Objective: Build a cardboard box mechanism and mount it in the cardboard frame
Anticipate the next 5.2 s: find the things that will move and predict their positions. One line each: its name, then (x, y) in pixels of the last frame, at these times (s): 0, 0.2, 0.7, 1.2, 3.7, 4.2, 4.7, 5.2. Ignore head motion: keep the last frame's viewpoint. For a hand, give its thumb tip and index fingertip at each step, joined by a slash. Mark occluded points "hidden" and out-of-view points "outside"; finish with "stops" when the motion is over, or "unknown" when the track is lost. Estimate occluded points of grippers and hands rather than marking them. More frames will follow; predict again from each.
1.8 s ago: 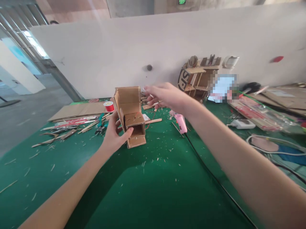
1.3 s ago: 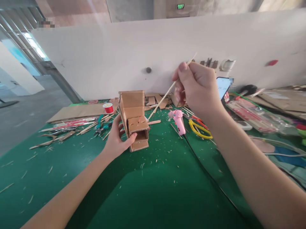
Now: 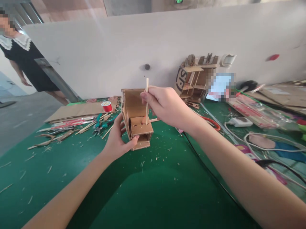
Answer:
cardboard frame with holed shelf: (137, 120) (137, 120) (135, 120) (131, 118) (131, 120) stops
thin wooden skewer: (147, 105) (146, 107) (144, 117) (138, 108) stops
thin wooden skewer: hidden hidden hidden hidden hidden (99, 64) (117, 84) (111, 79)
left hand: (139, 136)/(128, 112) (139, 136)/(128, 112) (138, 135)/(128, 114) (133, 128)/(124, 114) unknown
right hand: (141, 93)/(146, 107) (141, 94)/(146, 108) (140, 107)/(147, 119) (143, 135)/(134, 95) (142, 140)/(128, 113) (142, 139)/(130, 117) stops

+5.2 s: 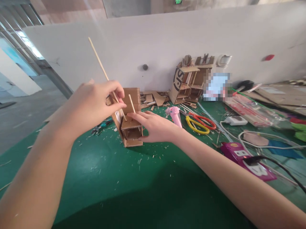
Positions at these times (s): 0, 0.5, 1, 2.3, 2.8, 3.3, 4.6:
thin wooden skewer: (108, 79) (110, 83) (122, 102) (126, 110) stops
left hand: (122, 107)/(120, 101) (124, 109)/(125, 100) (122, 101)/(128, 80) (128, 102)/(130, 95) (124, 101)/(129, 93) (123, 103)/(128, 95) (120, 99)/(124, 100)
right hand: (140, 137)/(128, 116) (140, 137)/(127, 116) (139, 137)/(128, 117) (137, 138)/(129, 115) (138, 137)/(129, 112) (141, 134)/(129, 109) (138, 132)/(130, 108)

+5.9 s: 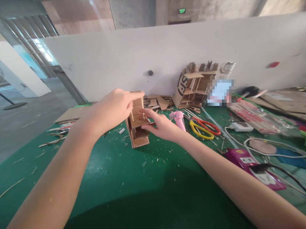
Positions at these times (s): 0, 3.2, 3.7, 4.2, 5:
thin wooden skewer: (143, 107) (141, 112) (141, 112) (141, 112) (144, 113)
left hand: (133, 103)/(144, 95) (127, 104)/(138, 96) (129, 105)/(138, 95) unknown
right hand: (144, 126)/(139, 111) (154, 132)/(160, 140) (155, 133)/(154, 136) (156, 130)/(154, 137) (144, 135)/(153, 138)

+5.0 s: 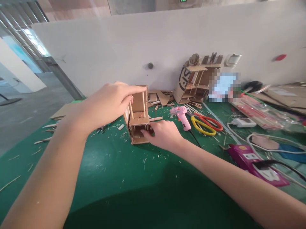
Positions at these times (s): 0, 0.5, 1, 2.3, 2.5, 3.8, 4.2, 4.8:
left hand: (132, 96)/(146, 90) (134, 96)/(145, 89) (135, 96)/(145, 89) (134, 97)/(142, 89) (131, 96)/(140, 89) stops
right hand: (144, 131)/(154, 134) (149, 129)/(155, 135) (148, 130)/(156, 137) (157, 120)/(160, 134) (156, 122)/(158, 134) (151, 129)/(156, 140) (153, 129)/(158, 141) (142, 139)/(144, 146)

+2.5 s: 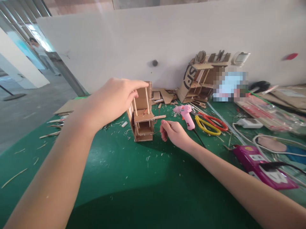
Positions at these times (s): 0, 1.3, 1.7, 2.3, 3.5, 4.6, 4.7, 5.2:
left hand: (137, 93)/(146, 86) (137, 94)/(146, 87) (138, 93)/(145, 87) (135, 94)/(145, 88) (133, 91)/(142, 80) (131, 92)/(141, 81) (132, 93)/(141, 82) (131, 91)/(140, 85)
right hand: (160, 120)/(162, 133) (155, 127)/(159, 139) (157, 127)/(161, 139) (146, 137)/(148, 144) (143, 132)/(147, 142) (133, 138)/(138, 148) (134, 135)/(138, 145) (155, 135)/(166, 140)

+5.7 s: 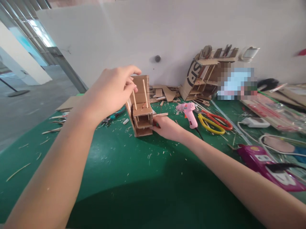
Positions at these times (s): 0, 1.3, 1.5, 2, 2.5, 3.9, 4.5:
left hand: (133, 84)/(143, 76) (140, 93)/(147, 84) (140, 92)/(145, 90) (141, 93)/(143, 93) (141, 94)/(143, 92) (141, 93)/(141, 93) (140, 93)/(140, 93)
right hand: (152, 127)/(150, 126) (154, 129)/(156, 131) stops

